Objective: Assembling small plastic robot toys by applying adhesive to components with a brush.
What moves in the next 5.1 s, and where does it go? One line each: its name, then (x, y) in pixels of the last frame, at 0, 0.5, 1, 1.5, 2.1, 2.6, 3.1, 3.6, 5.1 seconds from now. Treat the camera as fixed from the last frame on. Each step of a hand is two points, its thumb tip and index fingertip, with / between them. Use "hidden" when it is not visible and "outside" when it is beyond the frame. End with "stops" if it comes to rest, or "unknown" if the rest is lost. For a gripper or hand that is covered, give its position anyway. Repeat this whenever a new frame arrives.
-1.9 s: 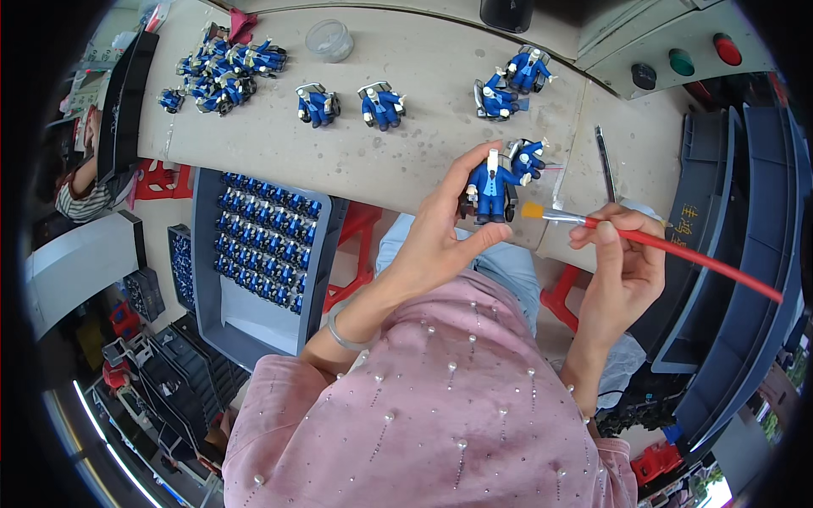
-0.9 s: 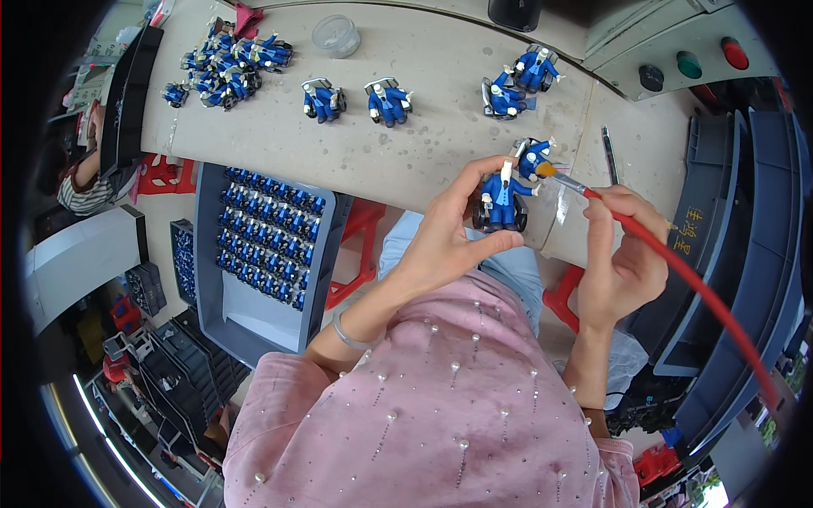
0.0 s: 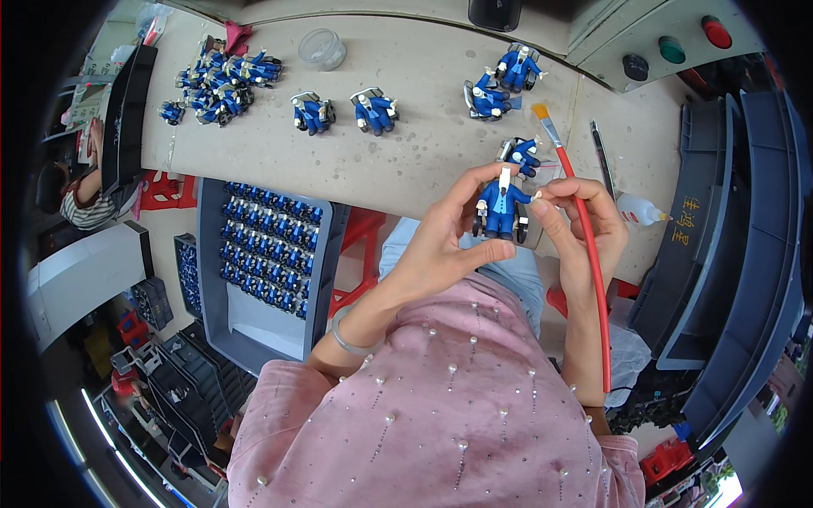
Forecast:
red-handled paintbrush: (591, 241) (605, 236) (566, 228) (550, 232) (549, 237) (581, 227) (583, 231) (580, 230) (576, 224)
blue wheelchair toy figure: (502, 206) (496, 205) (497, 205) (496, 216) (497, 213) (494, 181) (500, 187) (508, 186) (502, 177)
left hand: (523, 257)/(511, 167) (484, 228)/(509, 170) (469, 216)/(507, 168) (464, 228)/(511, 183) (470, 229)/(513, 188) (514, 236)/(492, 136) (526, 244)/(496, 143) (535, 239)/(503, 148) (526, 222)/(498, 141)
right hand: (537, 204)/(552, 186) (570, 197)/(569, 182) (499, 250)/(532, 188) (499, 247)/(522, 196) (504, 250)/(522, 200) (523, 231)/(556, 194) (541, 204)/(556, 192) (546, 199)/(556, 190) (542, 196)/(549, 182)

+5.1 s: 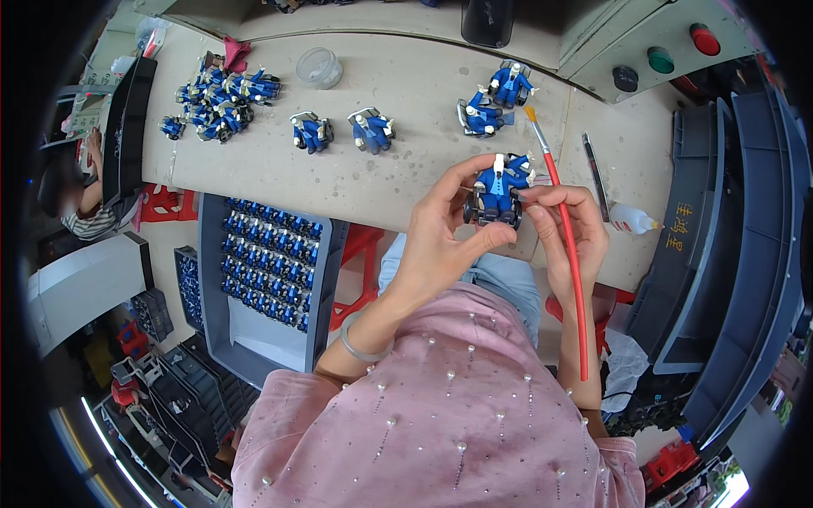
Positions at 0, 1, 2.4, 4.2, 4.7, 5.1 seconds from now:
red-handled paintbrush: (568, 236) (567, 167) (555, 157) stops
blue wheelchair toy figure: (495, 193) (485, 189) (488, 196) (495, 198) (498, 198) (453, 173)
left hand: (519, 237)/(491, 158) (512, 226)/(481, 156) (449, 190)/(501, 167) (520, 237)/(493, 161) (520, 235)/(496, 163) (482, 210)/(447, 138)
right hand: (535, 211)/(541, 197) (568, 200)/(583, 222) (560, 199)/(565, 195) (531, 203)/(527, 191) unknown

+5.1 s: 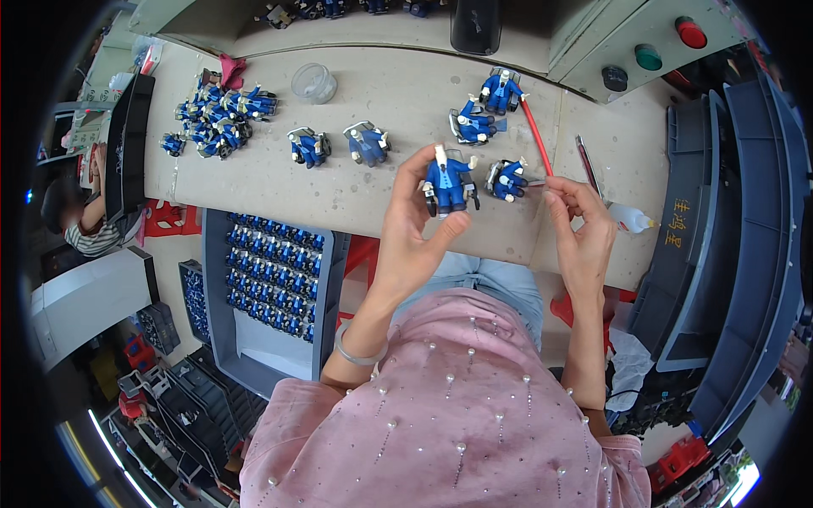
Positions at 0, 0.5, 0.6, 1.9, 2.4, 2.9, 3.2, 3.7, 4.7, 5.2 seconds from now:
red-handled paintbrush: (546, 164) (546, 164) (546, 164) (603, 177) (642, 268) (633, 243) (618, 247) (601, 248) (580, 251) (577, 248)
blue wheelchair toy figure: (508, 180) (507, 181) (511, 181) (489, 199) (497, 210) (488, 209) (491, 211) (489, 224) (505, 212) (505, 204)
left hand: (476, 218)/(440, 149) (460, 202)/(446, 155) (460, 203)/(444, 155) (510, 245)/(481, 155) (508, 248)/(496, 169) (485, 235)/(486, 170) (472, 225)/(494, 173) (451, 236)/(504, 195) (522, 270)/(493, 164) (528, 253)/(495, 166)
right hand: (548, 200)/(553, 182) (504, 204)/(525, 157) (504, 204)/(529, 159) (587, 230)/(593, 217) (562, 244)/(575, 241) (615, 213)/(613, 192) (595, 207)/(589, 191) (569, 213)/(565, 197) (535, 224)/(550, 202) (540, 214)/(564, 217)

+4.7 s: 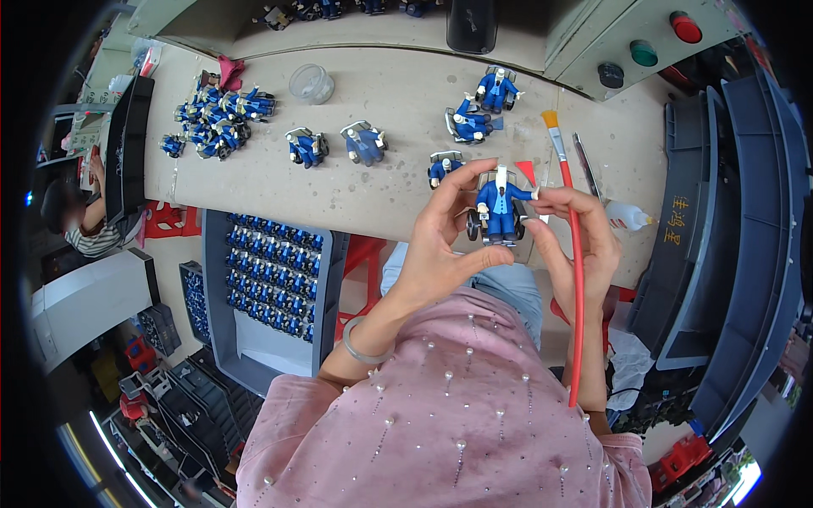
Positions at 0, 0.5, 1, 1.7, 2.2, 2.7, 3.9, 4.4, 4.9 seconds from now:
red-handled paintbrush: (577, 248) (574, 245) (574, 244) (581, 242) (579, 241) (565, 230) (559, 226) (593, 230) (581, 235)
blue wheelchair toy figure: (500, 208) (501, 202) (504, 204) (498, 196) (497, 193) (500, 201) (501, 204) (488, 203) (490, 191)
left hand: (519, 268)/(489, 162) (525, 250)/(491, 163) unknown
right hand: (531, 222)/(546, 199) (537, 211)/(561, 214) (539, 209)/(564, 214) (554, 200)/(565, 201) (546, 203)/(562, 199) (498, 243)/(554, 211) (506, 231)/(546, 206) (534, 240)/(581, 200) (533, 215)/(565, 190)

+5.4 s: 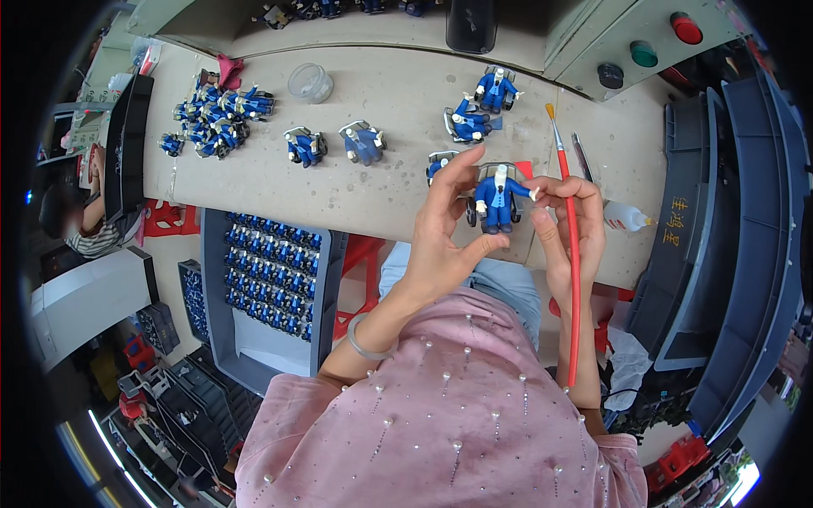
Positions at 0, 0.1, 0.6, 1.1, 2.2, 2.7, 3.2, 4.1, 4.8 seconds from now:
red-handled paintbrush: (574, 236) (573, 236) (584, 234) (589, 233) (587, 238) (586, 237) (590, 236) (582, 253) (578, 225)
blue wheelchair toy figure: (498, 199) (501, 203) (505, 197) (512, 203) (513, 208) (512, 211) (517, 207) (517, 207) (512, 201)
left hand: (516, 247)/(473, 151) (515, 247)/(479, 153) (514, 243)/(487, 152) (526, 255)/(505, 167) (528, 258)/(508, 174) (526, 252)/(510, 178) (517, 241)/(505, 174) (500, 228)/(501, 179) (488, 229)/(483, 187)
right hand: (534, 212)/(556, 191) (534, 212)/(555, 190) (538, 208)/(566, 191) (551, 199)/(572, 188) (550, 194)/(567, 188) (548, 194)/(563, 186) (552, 194)/(570, 186) (547, 218)/(569, 210) (565, 190)/(558, 175)

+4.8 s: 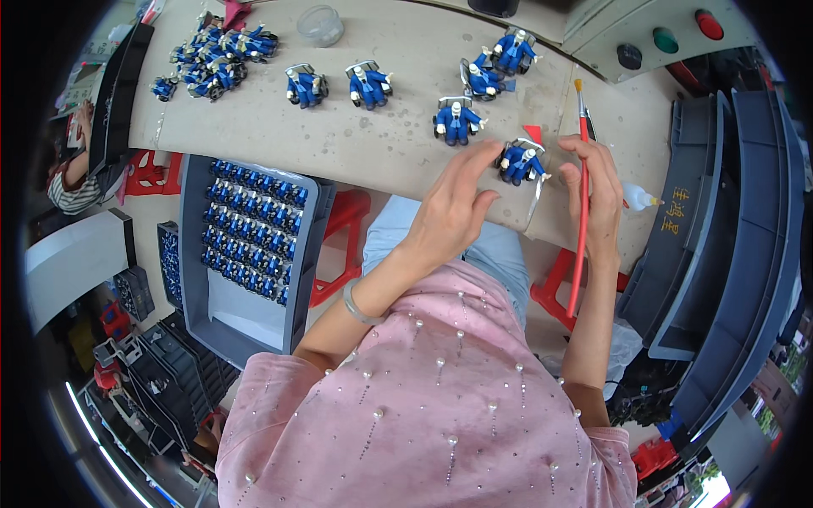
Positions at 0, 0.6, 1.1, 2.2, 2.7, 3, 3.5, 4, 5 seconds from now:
red-handled paintbrush: (584, 196) (577, 115) (585, 140) (615, 150) (628, 194) (625, 194) (592, 180) (581, 186) (593, 179)
blue wheelchair toy figure: (514, 52) (514, 52) (514, 52) (518, 117) (498, 130) (503, 134) (509, 141) (510, 152) (515, 148)
left hand: (490, 190)/(492, 142) (449, 157)/(413, 100) (459, 153)/(443, 82) (533, 165)/(496, 66) (515, 171)/(483, 90) (517, 178)/(489, 94) (522, 183)/(497, 103) (528, 188)/(501, 114) (504, 158)/(511, 107)
right hand: (574, 159)/(569, 142) (544, 80)/(556, 74) (562, 107)/(568, 100) (557, 106)/(588, 107) (608, 150)/(590, 134) (601, 150)/(584, 136) (521, 190)/(560, 129) (505, 194)/(555, 134) (511, 192)/(571, 135)

